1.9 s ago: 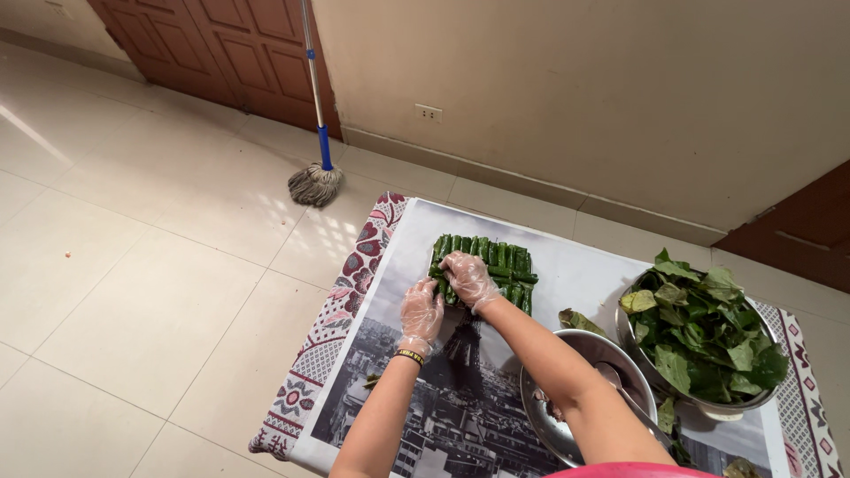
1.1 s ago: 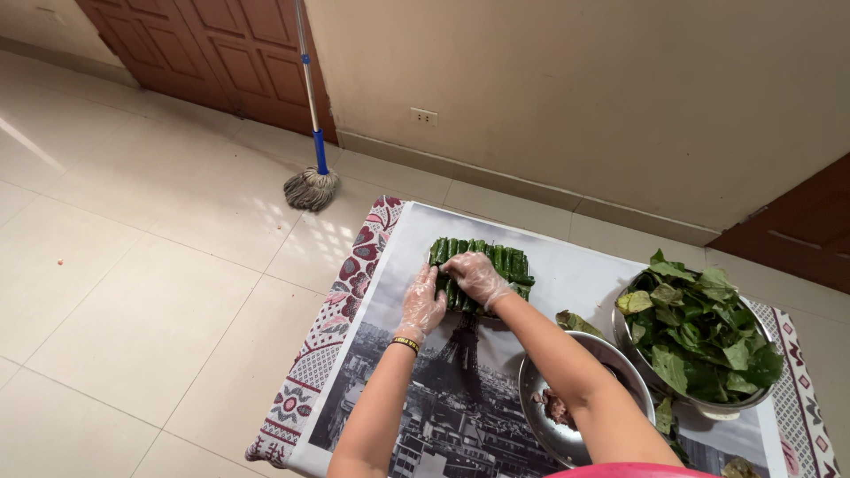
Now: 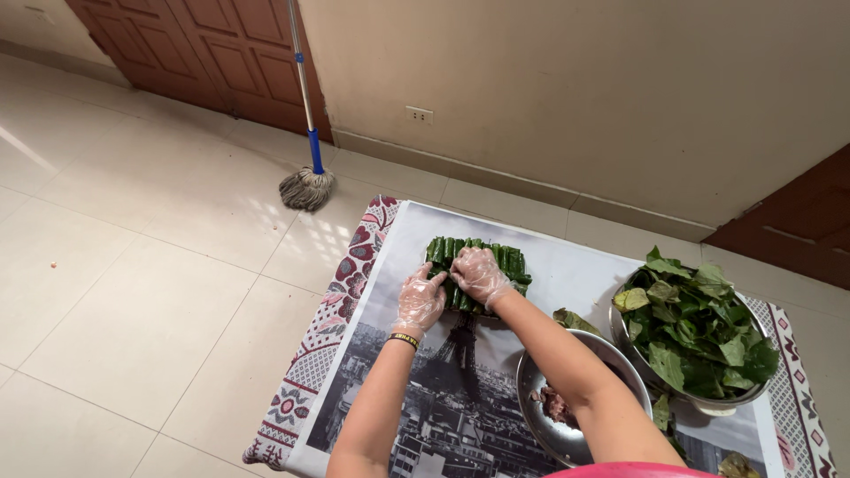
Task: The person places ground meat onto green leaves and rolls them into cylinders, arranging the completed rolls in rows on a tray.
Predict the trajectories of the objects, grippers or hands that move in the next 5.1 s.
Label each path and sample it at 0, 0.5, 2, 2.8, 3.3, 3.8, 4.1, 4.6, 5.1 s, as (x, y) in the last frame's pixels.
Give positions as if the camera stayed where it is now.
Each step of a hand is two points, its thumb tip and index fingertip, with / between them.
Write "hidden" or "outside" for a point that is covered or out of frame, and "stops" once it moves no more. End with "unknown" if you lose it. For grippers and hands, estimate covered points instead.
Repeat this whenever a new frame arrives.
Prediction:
large green wrapping leaf: hidden hidden hidden hidden hidden (692, 326) (695, 324) (698, 418) (657, 442)
left hand: (441, 289)/(445, 273) (442, 289)/(445, 271) (502, 301)/(493, 269) (528, 301)/(513, 265) (543, 379)/(543, 349) (561, 417)/(563, 392) (556, 417)/(559, 394) (696, 456)/(656, 386) (645, 421)/(642, 409)
right hand: (454, 277)/(455, 274) (471, 262)/(470, 263) outside/(815, 445) (675, 394)/(683, 370) (699, 363)/(700, 361) (667, 332)/(673, 323) (720, 330)/(717, 329) (709, 401)/(707, 402) (680, 444)/(666, 416)

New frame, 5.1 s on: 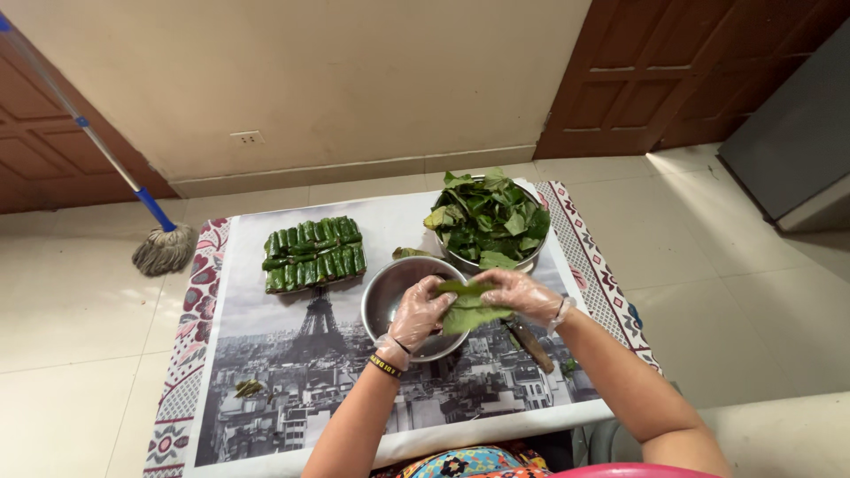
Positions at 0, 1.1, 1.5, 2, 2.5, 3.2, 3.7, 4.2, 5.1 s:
large green wrapping leaf: (469, 305) (429, 334) (435, 331) (428, 324) (398, 325) (366, 348) (365, 345) (403, 342) (409, 351)
small portion of ground meat: hidden hidden hidden hidden hidden hidden (398, 306) (386, 319) (393, 323)
left hand: (451, 293)/(453, 287) (415, 304)/(424, 289) (423, 312)/(410, 272) (424, 310)/(427, 298) (396, 315)/(400, 305) (363, 333)/(366, 324) (362, 332)/(365, 324) (400, 323)/(404, 311) (397, 335)/(410, 318)
right hand: (482, 298)/(473, 285) (452, 330)/(421, 311) (448, 311)/(444, 313) (435, 321)/(438, 320) (413, 295)/(413, 293) (405, 323)/(404, 322) (397, 314)/(396, 312) (394, 321)/(388, 314) (396, 329)/(391, 309)

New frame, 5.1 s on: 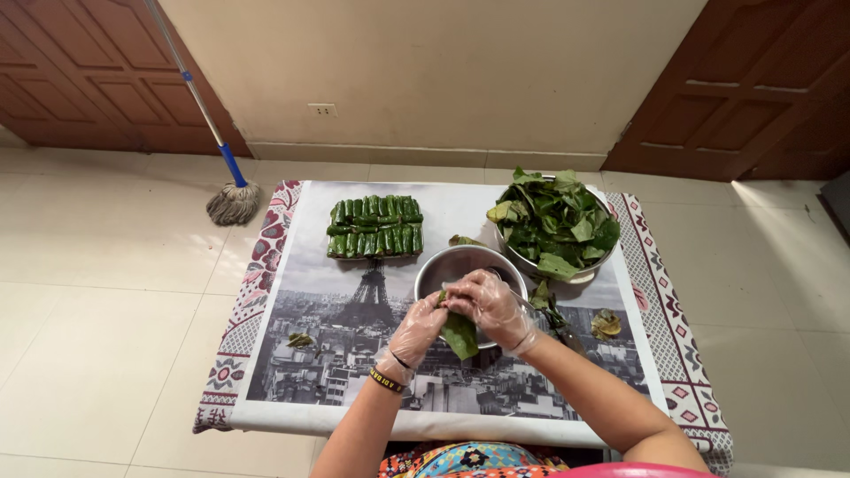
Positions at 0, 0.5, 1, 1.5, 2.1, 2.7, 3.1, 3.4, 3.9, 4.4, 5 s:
large green wrapping leaf: (457, 329) (459, 337) (449, 336) (403, 318) (420, 324) (455, 333) (462, 345) (457, 338) (456, 337) (447, 335) (453, 332)
small portion of ground meat: (446, 300) (442, 302) (438, 304) (398, 293) (416, 300) (443, 302) (440, 307) (439, 310) (451, 312) (442, 308) (443, 303)
left hand: (447, 313)/(461, 299) (448, 312)/(465, 308) (443, 309)/(451, 302) (392, 298)/(401, 290) (415, 307)/(421, 297) (442, 320)/(450, 294) (445, 329)/(454, 306) (441, 329)/(452, 306) (444, 328)/(456, 306) (442, 314)/(448, 307) (448, 311)/(449, 297)
right hand: (450, 305)/(447, 286) (451, 315)/(446, 302) (455, 317)/(446, 301) (446, 310)/(444, 306) (442, 293)/(441, 291) (452, 309)/(449, 296) (441, 310)/(443, 306) (447, 308)/(448, 302) (469, 280)/(466, 280) (485, 302)/(478, 283) (456, 304)/(452, 296)

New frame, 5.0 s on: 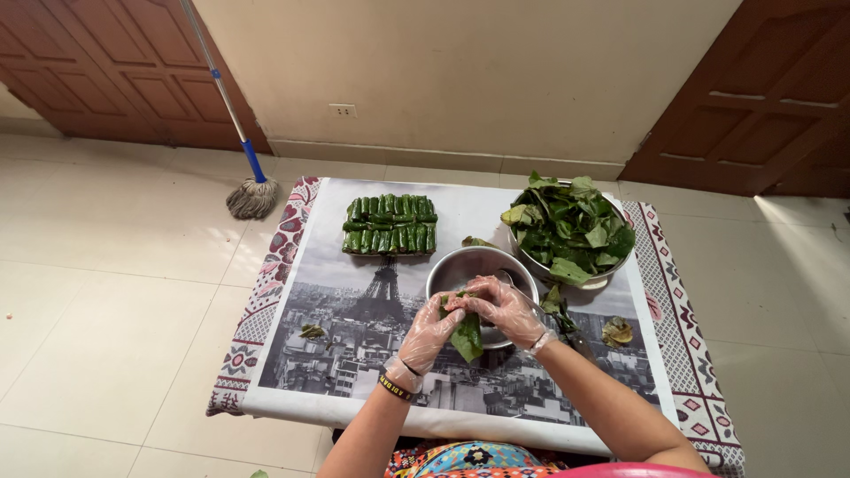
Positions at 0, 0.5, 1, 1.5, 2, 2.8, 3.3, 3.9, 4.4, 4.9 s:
large green wrapping leaf: (465, 332) (464, 333) (467, 333) (466, 336) (471, 338) (465, 303) (462, 281) (458, 272) (440, 264) (406, 256)
left hand: (461, 311)/(462, 297) (458, 306)/(463, 297) (460, 306)/(467, 300) (456, 308)/(467, 296) (468, 316)/(477, 297) (472, 312)/(474, 300) (464, 291)/(460, 280) (460, 280)/(454, 274) (440, 272)/(439, 265) (407, 261)/(403, 251)
right hand: (469, 304)/(465, 296) (470, 308)/(464, 294) (469, 312)/(464, 298) (476, 313)/(467, 297) (476, 317)/(463, 299) (477, 312)/(470, 298) (476, 292)/(473, 281) (470, 281)/(466, 274) (451, 269)/(447, 261) (422, 247)/(422, 251)

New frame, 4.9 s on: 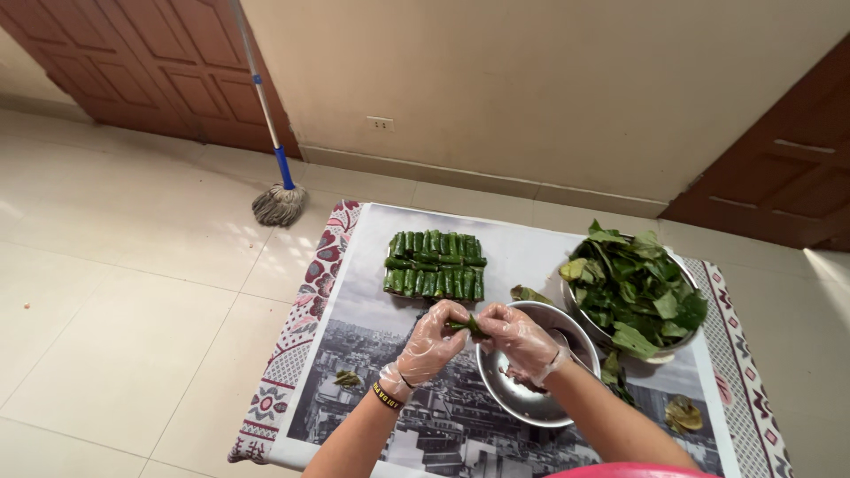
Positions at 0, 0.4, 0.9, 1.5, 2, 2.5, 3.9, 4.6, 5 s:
large green wrapping leaf: (465, 325) (406, 258) (386, 253) (386, 252) (386, 249) hidden hidden (404, 263) (404, 263)
broad green leaf: (635, 340) (635, 340) (635, 340) (635, 340) (635, 340) (635, 340) hidden (618, 339) (616, 332)
left hand: (467, 332)/(463, 320) (386, 276)/(389, 262) (385, 274)/(392, 262) (385, 272)/(392, 263) (387, 265)/(391, 259) (413, 258)/(412, 235) (423, 268)/(419, 243) (493, 352)/(499, 344) (518, 382)/(528, 373)
right hand: (484, 318)/(482, 320) (427, 263)/(430, 260) (397, 256)/(398, 251) (397, 259)/(399, 256) (398, 259)/(398, 259) (423, 247)/(416, 231) (581, 277)/(572, 247) (634, 365)/(638, 341) (645, 339)/(636, 335)

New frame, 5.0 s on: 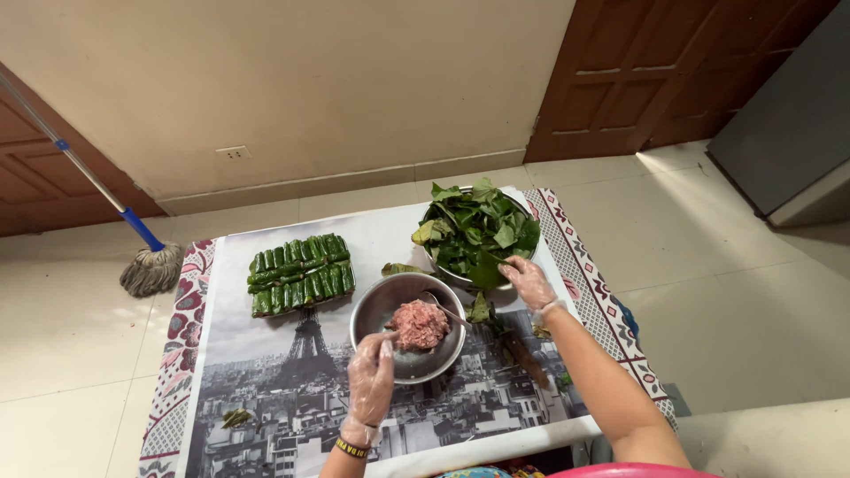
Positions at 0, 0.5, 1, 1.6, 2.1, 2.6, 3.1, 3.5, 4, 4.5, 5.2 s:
small dark green leaf piece: hidden hidden hidden hidden (466, 223) (465, 295) (441, 310) (403, 316) (384, 333) (405, 363) (403, 364)
small yellowish green leaf piece: hidden hidden hidden hidden hidden (477, 314) (420, 366) (420, 366) (414, 349) (417, 332) (417, 334)
left hand: (385, 345)/(394, 334) (443, 346)/(454, 338) (419, 353)/(431, 344) (402, 358)/(415, 347) (396, 352)/(410, 344) (457, 303)/(453, 293) (424, 312)/(420, 304) (403, 319)/(407, 304) (378, 338)/(377, 317) (416, 336)/(419, 322) (413, 343)/(411, 337)
right hand: (500, 268)/(496, 267) (521, 272)/(514, 267) (429, 264)/(445, 255) (465, 242)/(463, 225) (462, 215)/(460, 215) (464, 285)/(471, 296) (456, 308)/(458, 300) (418, 344)/(410, 337) (419, 346)/(422, 346) (427, 330)/(426, 326) (433, 328)/(435, 322)

